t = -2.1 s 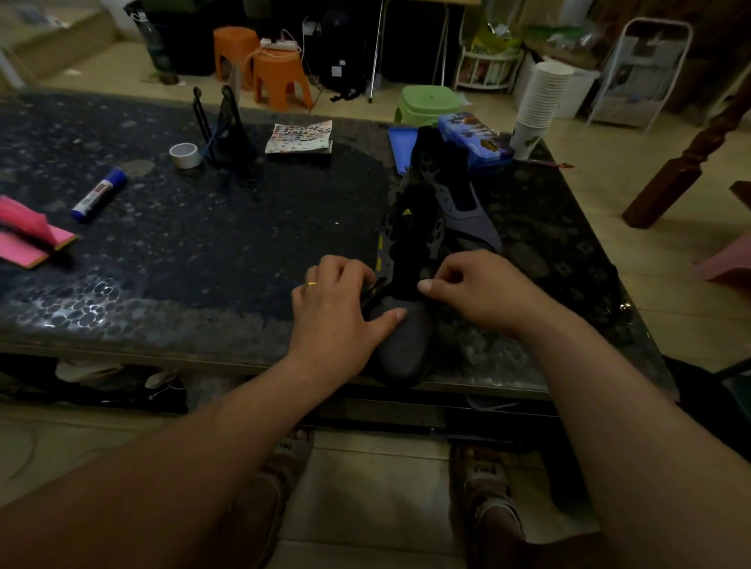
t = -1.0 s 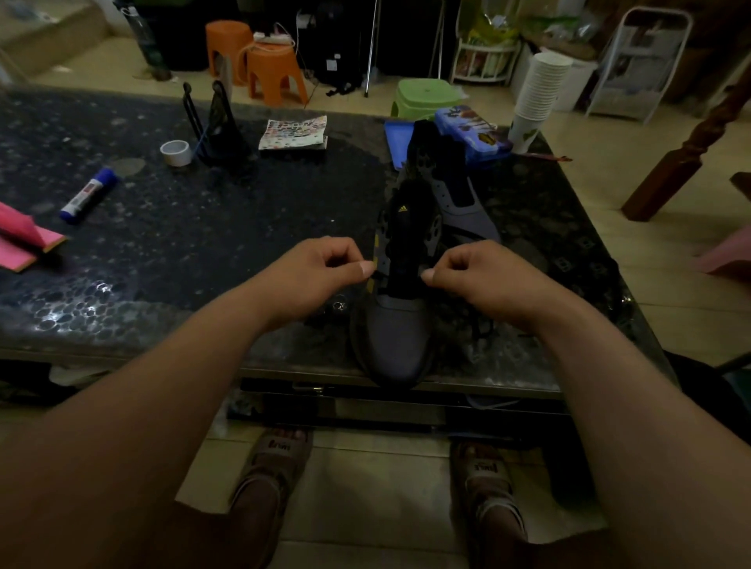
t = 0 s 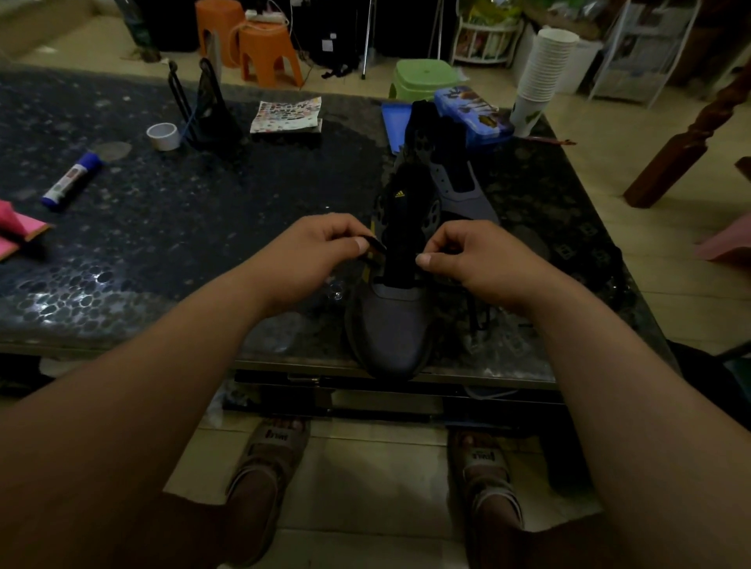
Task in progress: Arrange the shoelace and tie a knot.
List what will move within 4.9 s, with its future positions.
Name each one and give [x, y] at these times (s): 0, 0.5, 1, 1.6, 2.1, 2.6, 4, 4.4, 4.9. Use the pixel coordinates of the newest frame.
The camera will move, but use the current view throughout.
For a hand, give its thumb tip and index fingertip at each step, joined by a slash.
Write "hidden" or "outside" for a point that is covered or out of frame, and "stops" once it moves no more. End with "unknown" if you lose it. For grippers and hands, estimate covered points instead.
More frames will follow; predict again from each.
black shoelace: [405, 258] [432, 267] [447, 271] [452, 259] [452, 250] [464, 245] [444, 234] [423, 246] [445, 273]
left hand: [362, 246]/[373, 251] [371, 275]/[360, 277] [370, 269]/[370, 271] [391, 273]/[381, 266] [406, 285]/[385, 265] [401, 286]/[378, 262] [422, 216]/[420, 211] [400, 236]/[395, 265] [425, 270]/[420, 294]
right hand: [417, 255]/[428, 262] [453, 238]/[442, 250] [432, 237]/[434, 253] [445, 217]/[437, 219] [474, 201]/[462, 201] [508, 211]/[501, 213] [463, 229]/[469, 244] [487, 226]/[468, 225] [475, 205]/[473, 217]

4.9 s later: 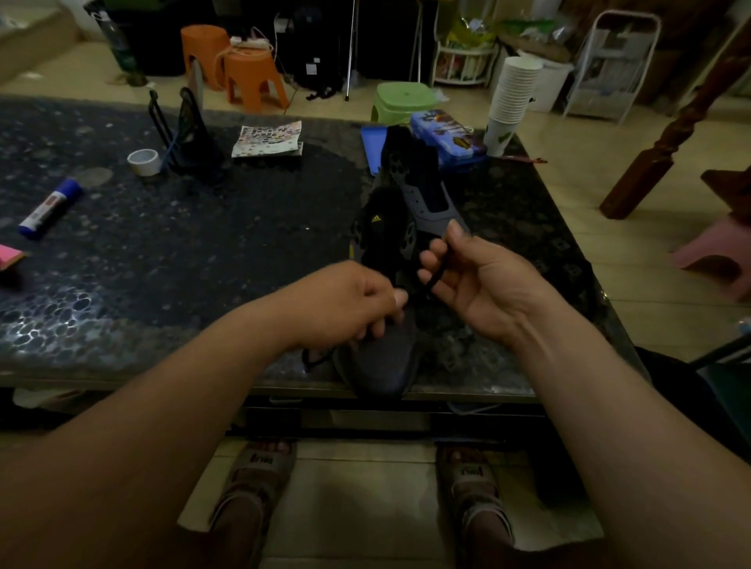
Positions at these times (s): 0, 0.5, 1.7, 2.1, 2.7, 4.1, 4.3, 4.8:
black shoelace: [417, 293] [408, 286] [400, 289] [399, 291] [402, 287] [372, 295] [369, 295] [371, 286]
left hand: [397, 291]/[393, 314] [402, 264]/[390, 262] [394, 279]/[388, 280] [391, 277]/[396, 278] [392, 279]/[399, 277] [337, 243]/[335, 245] [341, 257]/[333, 259] [348, 246]/[326, 256]
right hand: [443, 228]/[441, 239] [421, 276]/[418, 288] [406, 278]/[413, 290] [407, 278]/[414, 289] [410, 265]/[417, 278] [407, 296]/[413, 289] [401, 301]/[409, 296] [389, 314]/[413, 305]

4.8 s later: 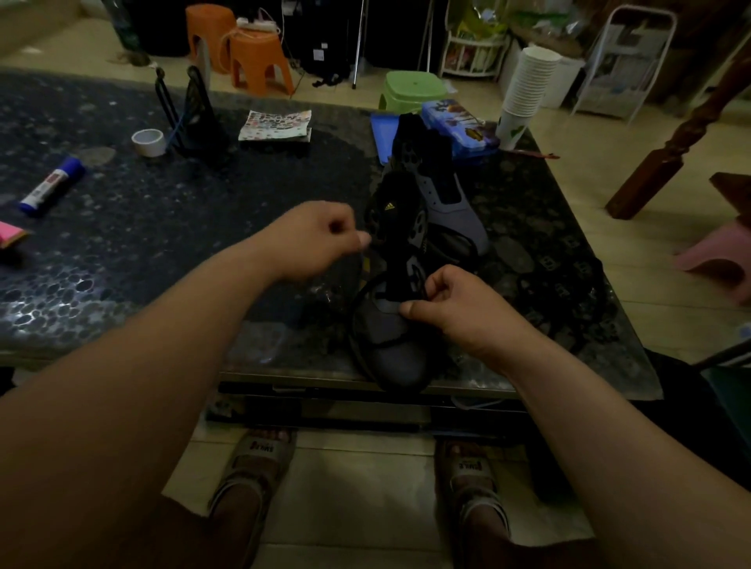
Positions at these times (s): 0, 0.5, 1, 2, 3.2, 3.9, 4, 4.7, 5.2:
black shoelace: [381, 277] [394, 274] [370, 262] [348, 246] [380, 282] [375, 244] [371, 244] [352, 283] [373, 277]
left hand: [360, 235]/[336, 245] [389, 251]/[364, 260] [362, 221]/[359, 237] [329, 232]/[364, 250] [350, 292]/[342, 296] [354, 195]/[337, 211] [343, 185]/[337, 198] [385, 198]/[386, 224] [352, 239]/[357, 258]
right hand: [399, 306]/[424, 297] [434, 275]/[437, 272] [426, 278]/[424, 266] [415, 265]/[419, 267] [428, 254]/[433, 260] [455, 200]/[443, 206] [459, 194]/[450, 203] [392, 194]/[385, 193] [396, 270]/[394, 267]

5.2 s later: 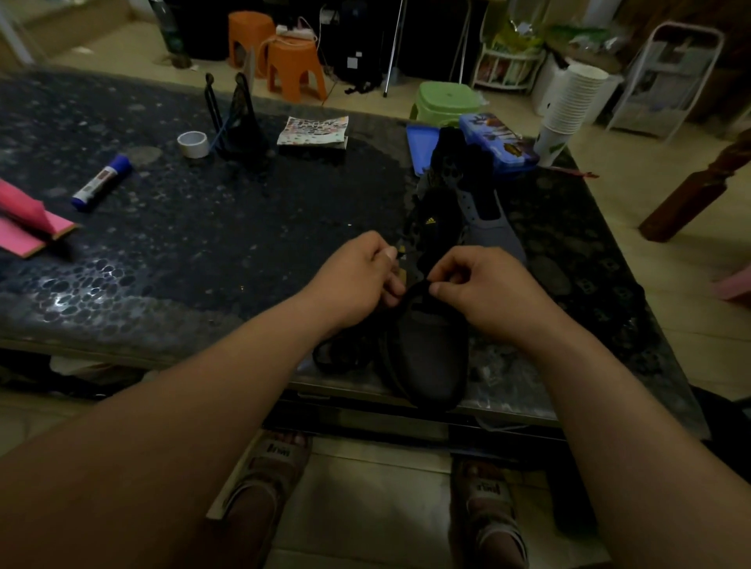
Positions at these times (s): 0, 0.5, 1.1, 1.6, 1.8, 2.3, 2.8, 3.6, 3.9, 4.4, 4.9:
black shoelace: [411, 291] [418, 286] [419, 286] [421, 278] [418, 281] [414, 281] [449, 259] [393, 280] [431, 286] [462, 278] [425, 284]
left hand: [392, 252]/[395, 271] [407, 271]/[403, 282] [402, 273]/[402, 287] [408, 272]/[406, 284] [408, 272]/[408, 285] [426, 284]/[407, 283] [428, 303]/[404, 292] [331, 252]/[345, 250] [423, 277]/[391, 239] [439, 316]/[391, 246] [437, 316]/[386, 252]
right hand: [435, 286]/[433, 283] [438, 278]/[428, 277] [436, 281]/[422, 275] [434, 262]/[422, 263] [427, 268]/[421, 267] [426, 270]/[421, 278] [511, 232]/[499, 233] [440, 275]/[442, 275] [435, 271]/[437, 279] [524, 254]/[524, 262] [439, 268]/[441, 270]

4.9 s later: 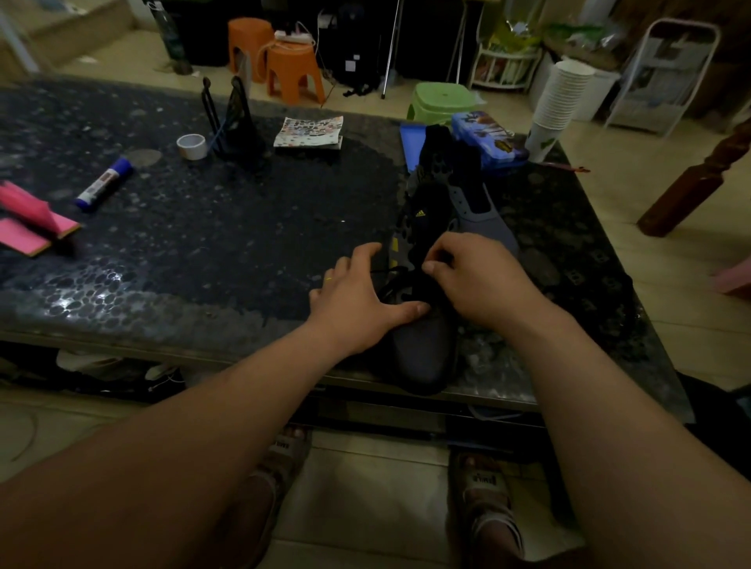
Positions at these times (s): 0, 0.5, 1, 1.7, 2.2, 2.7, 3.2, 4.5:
black shoelace: [413, 275] [440, 266] [412, 273] [423, 272] [448, 266] [447, 251] [394, 264] [413, 239]
left hand: [424, 304]/[375, 245] [425, 306]/[372, 247] [425, 305]/[375, 248] [424, 307]/[377, 248] [425, 308]/[378, 248] [425, 232]/[415, 192] [400, 176]/[386, 212] [408, 228]/[409, 227]
right hand: [426, 259]/[428, 261] [523, 226]/[523, 252] [426, 265]/[421, 263] [442, 250]/[444, 260] [503, 241]/[503, 256] [472, 199]/[454, 213] [502, 164]/[486, 156] [423, 210]/[431, 211]

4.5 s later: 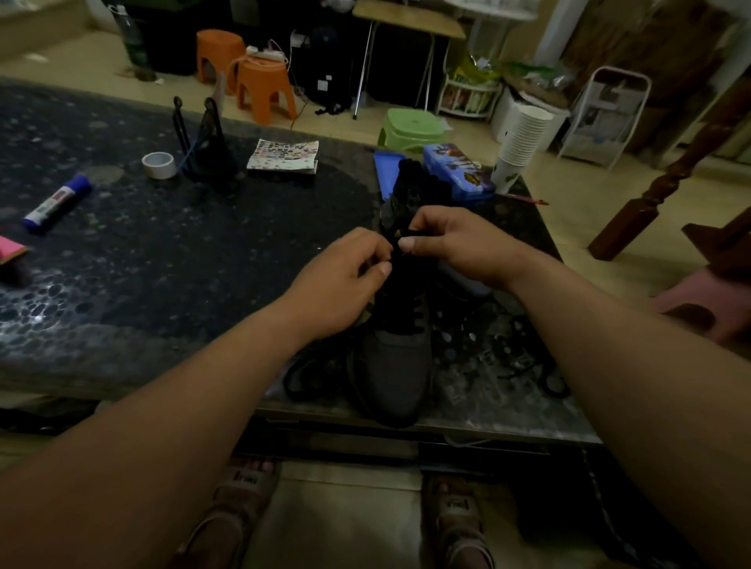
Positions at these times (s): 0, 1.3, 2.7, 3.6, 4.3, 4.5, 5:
black shoelace: [393, 276] [396, 294] [399, 296] [398, 298] [404, 289] stops
left hand: [388, 265]/[390, 265] [388, 280]/[390, 286] [397, 276]/[397, 287] [388, 289]/[384, 301] [399, 269]/[401, 274] [391, 262]/[402, 264] [398, 269]/[401, 276]
right hand: [402, 247]/[409, 247] [433, 245]/[419, 242] [425, 251]/[416, 249] [442, 256]/[426, 242] stops

